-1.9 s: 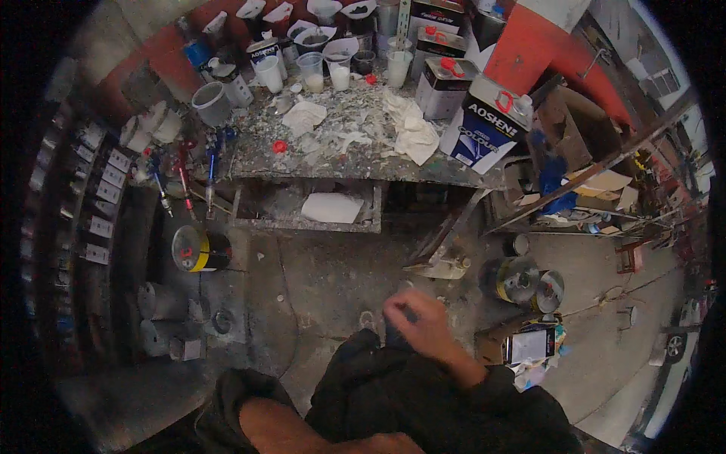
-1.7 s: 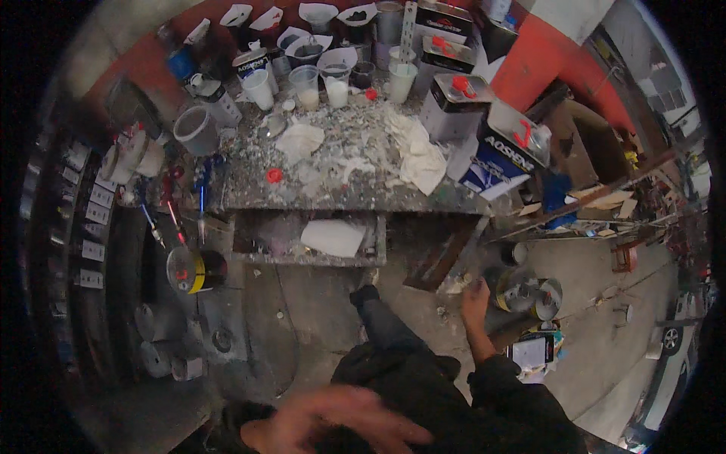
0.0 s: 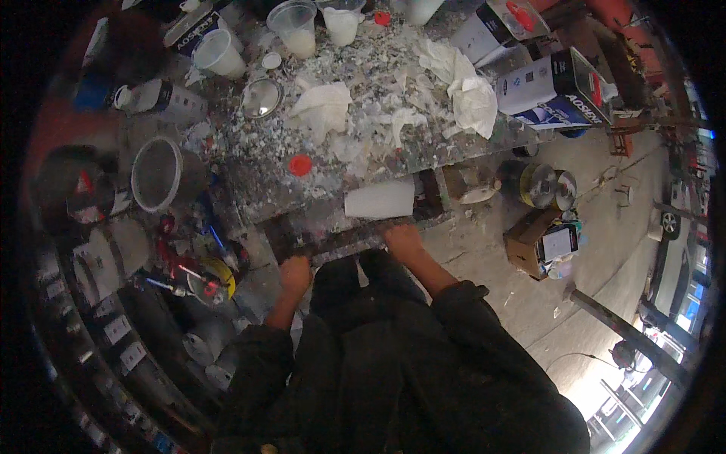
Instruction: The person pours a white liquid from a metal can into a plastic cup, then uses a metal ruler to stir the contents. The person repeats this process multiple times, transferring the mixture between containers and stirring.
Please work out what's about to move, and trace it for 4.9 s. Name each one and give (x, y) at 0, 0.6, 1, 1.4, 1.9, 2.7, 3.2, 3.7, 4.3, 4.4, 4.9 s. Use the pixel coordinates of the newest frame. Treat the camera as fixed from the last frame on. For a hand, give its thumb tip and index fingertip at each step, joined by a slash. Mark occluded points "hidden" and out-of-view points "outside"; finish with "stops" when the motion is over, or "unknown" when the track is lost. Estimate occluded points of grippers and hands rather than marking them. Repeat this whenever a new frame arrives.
wooden workbench drawer: (354, 224) (359, 230) (347, 232) (345, 238) (334, 216) (260, 255) stops
white paper cone strainer: hidden (389, 178) (375, 187) (389, 208) (187, 89) (135, 177) (158, 207) (163, 207) (138, 142) (123, 102) (140, 173)
left hand: (304, 266)/(310, 251) (317, 294)/(327, 278) (314, 298)/(319, 285) (326, 298)/(328, 288) (314, 253)/(313, 244) (257, 236)/(251, 222) (167, 235)/(181, 217) (178, 231)/(184, 222) (166, 241)/(171, 221) (172, 245)/(177, 227) (226, 245)/(236, 233)
right hand: (391, 240)/(385, 232) (393, 270)/(394, 264) (373, 177)/(372, 181) (400, 215)/(405, 224) (254, 132)/(226, 122) (197, 177)/(180, 175) (202, 223)/(192, 220) (205, 224)/(206, 220) (184, 145)/(178, 135) (170, 141)/(157, 135) (197, 179)/(185, 174)

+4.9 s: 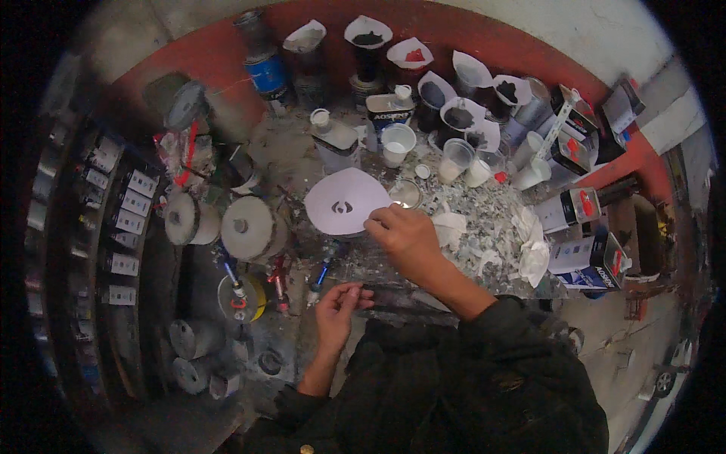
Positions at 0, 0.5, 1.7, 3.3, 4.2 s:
plastic cup of white paint: (531, 174) (531, 174) hidden (510, 292) (459, 301)
metal mixing ruler: (555, 131) (555, 131) hidden (530, 251) (349, 244)
left hand: (353, 288)/(358, 283) (440, 276)/(438, 265) (553, 287)/(565, 255) (495, 311)/(499, 264) (450, 320)/(419, 286)
right hand: (380, 236)/(375, 227) (456, 258)/(455, 240) (527, 286)/(526, 284) (533, 282)/(539, 274) (580, 224)/(572, 185)

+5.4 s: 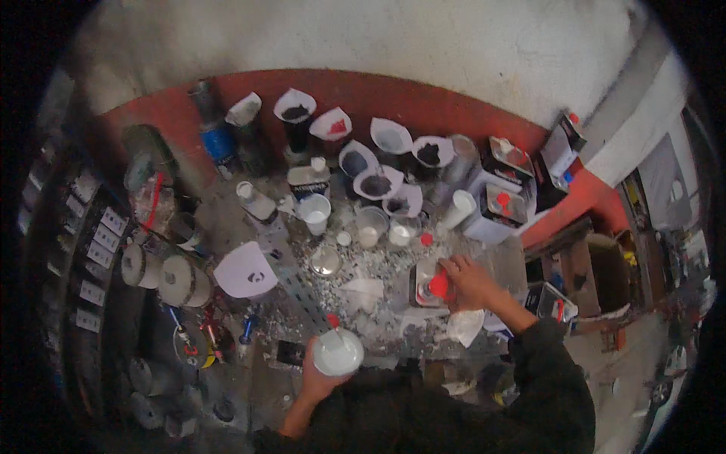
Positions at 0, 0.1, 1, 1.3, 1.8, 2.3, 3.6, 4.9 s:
plastic cup of white paint: (337, 353) (334, 353) (329, 338) (338, 336) (318, 326) (323, 328) (337, 336) (319, 332)
metal mixing ruler: (293, 278) (289, 285) (298, 268) (312, 262) (294, 263) (300, 267) (314, 272) (271, 254)
rectangular metal can with red handle: (432, 284) (434, 287) (448, 286) (448, 286) (448, 286) (448, 286) (448, 286) (428, 296)
red screw cap: (439, 286) (442, 287) (438, 289) (438, 287) (442, 287) (440, 281) (549, 302) (552, 303)
left hand: (356, 372)/(327, 335) (352, 373)/(323, 339) (346, 359)/(316, 313) (353, 358)/(325, 310) (329, 341)/(302, 302) (335, 348)/(317, 298) (355, 358)/(321, 311) (344, 352)/(306, 313)
right hand: (451, 306)/(442, 259) (451, 307)/(444, 262) (431, 291)/(441, 283) (430, 294)/(433, 284) (432, 290)/(446, 290) (430, 291)/(429, 278) (544, 302)/(554, 291) (434, 329)/(456, 276)

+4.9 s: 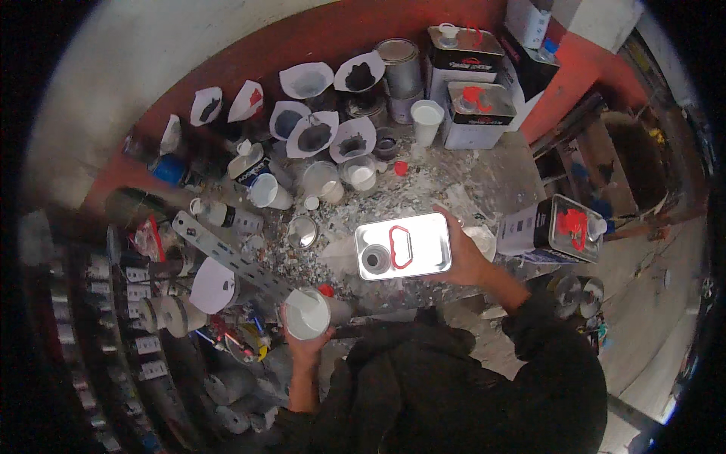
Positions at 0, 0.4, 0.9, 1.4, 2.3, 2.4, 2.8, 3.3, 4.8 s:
plastic cup of white paint: (305, 314) (299, 311) (317, 297) (331, 284) (339, 278) stops
metal mixing ruler: (233, 259) (220, 264) (261, 254) (277, 231) (296, 221) (293, 223) stops
rectangular metal can with red handle: (403, 247) (382, 259) (380, 248) (386, 272) (379, 272) (382, 271) (384, 272) stops
left hand: (332, 329)/(291, 297) (324, 323)/(282, 298) (341, 309)/(298, 288) (349, 297)/(310, 274) (356, 292)/(316, 266) (356, 292)/(315, 266) (359, 294)/(316, 266) stops
right hand: (425, 281)/(438, 209) (415, 288)/(415, 222) (407, 278)/(418, 210) (425, 300)/(417, 231) (426, 300)/(388, 235) stops

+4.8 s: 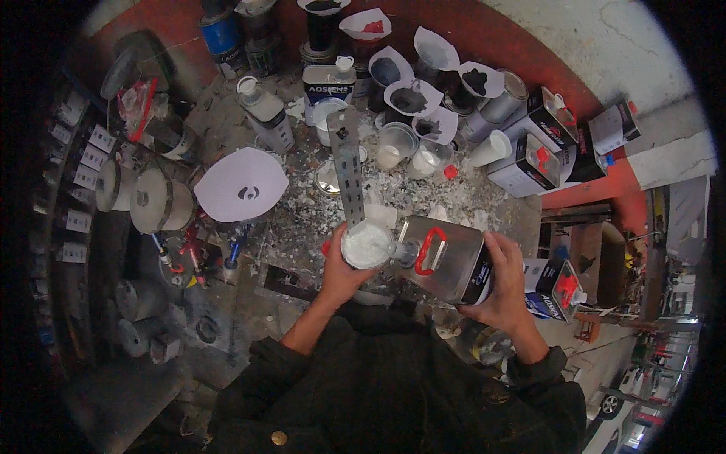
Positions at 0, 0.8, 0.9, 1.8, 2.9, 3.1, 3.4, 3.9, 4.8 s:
plastic cup of white paint: (368, 245) (359, 245) (356, 241) (339, 256) (410, 278) (409, 277) (411, 265) (421, 256) (423, 246)
metal mixing ruler: (347, 168) (322, 167) (316, 164) (265, 179) (520, 225) (559, 241) (515, 224) (562, 228) (554, 230)
rectangular metal can with red handle: (444, 260) (443, 258) (445, 252) (502, 211) hidden hidden (550, 245) stops
left hand: (380, 267)/(351, 222) (375, 267)/(340, 223) (372, 263)/(336, 222) (362, 282)/(317, 238) (411, 313)/(413, 245) (410, 313)/(414, 243) (413, 303)/(415, 230) (425, 291)/(421, 221) (430, 282)/(423, 211)
right hand: (463, 302)/(485, 233) (456, 294)/(489, 235) (452, 290)/(489, 234) (488, 235)/(532, 233) (477, 277)/(486, 259) (496, 272)/(501, 265) (467, 267)/(485, 263) (493, 263)/(500, 255) (481, 256)/(493, 246)

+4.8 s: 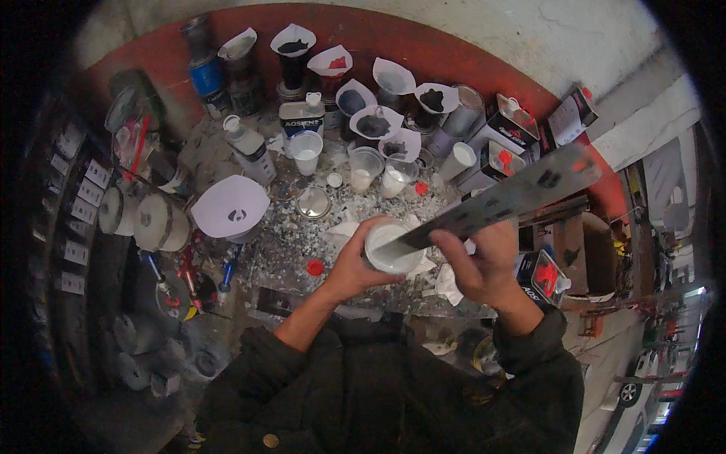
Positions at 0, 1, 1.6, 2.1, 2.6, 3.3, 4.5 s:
plastic cup of white paint: (392, 249) (393, 251) (388, 247) (384, 244) (384, 239) (385, 237) (379, 234)
metal mixing ruler: (493, 204) (461, 166) (459, 186) (504, 161) (463, 198) (474, 194) (450, 210)
left hand: (403, 280)/(389, 218) (400, 284)/(387, 223) (395, 282)/(387, 218) (395, 277)/(379, 215) (397, 270)/(381, 212) stops
right hand: (432, 238)/(438, 226) (409, 231)/(412, 215) (426, 228)/(441, 225) (444, 200)/(447, 187) (418, 233)/(424, 229) (420, 231)/(425, 226) (410, 236)/(415, 233)

